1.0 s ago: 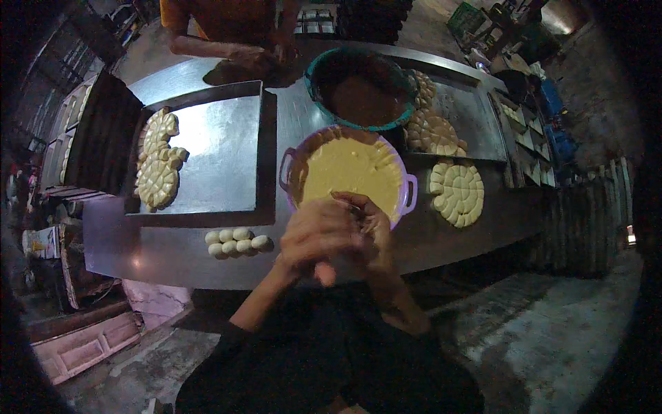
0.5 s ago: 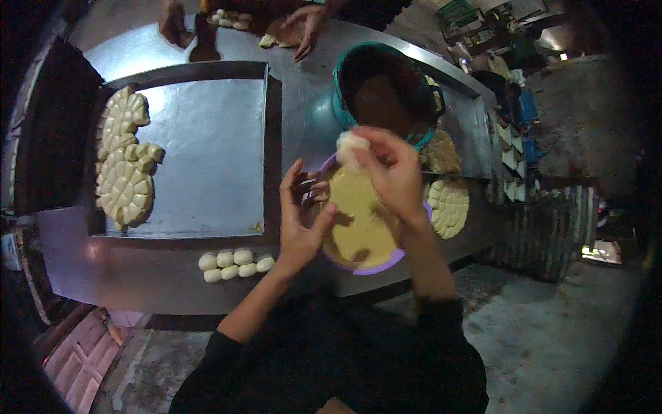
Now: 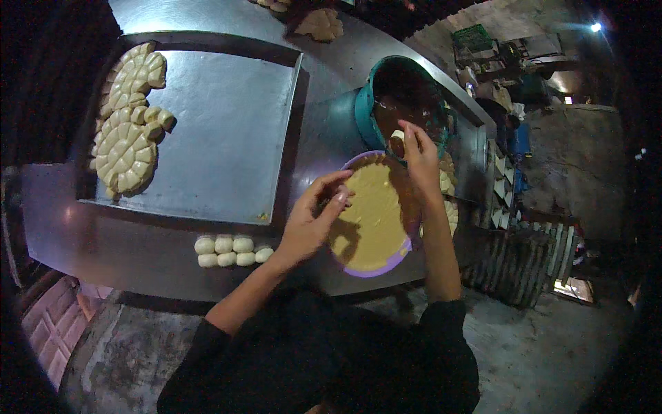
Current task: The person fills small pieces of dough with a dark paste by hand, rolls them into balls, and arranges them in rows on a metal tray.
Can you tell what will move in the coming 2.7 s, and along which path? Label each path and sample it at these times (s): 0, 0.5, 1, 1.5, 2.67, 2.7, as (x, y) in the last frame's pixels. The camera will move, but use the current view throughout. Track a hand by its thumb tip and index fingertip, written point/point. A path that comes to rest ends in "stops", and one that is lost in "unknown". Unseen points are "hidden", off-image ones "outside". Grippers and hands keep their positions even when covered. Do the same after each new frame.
small pale dough piece: (398, 139) (388, 250) (392, 311) hidden (267, 245) (267, 246)
left hand: (340, 193)/(349, 179) (370, 250)/(378, 234) (389, 312)/(389, 293) (392, 355)/(394, 341) (212, 255)/(206, 233) (213, 258)/(208, 234)
right hand: (408, 133)/(400, 123) (394, 270)/(405, 238) (392, 327)/(401, 328) (390, 347)/(399, 346) (271, 242)/(270, 234) (271, 245)/(270, 232)

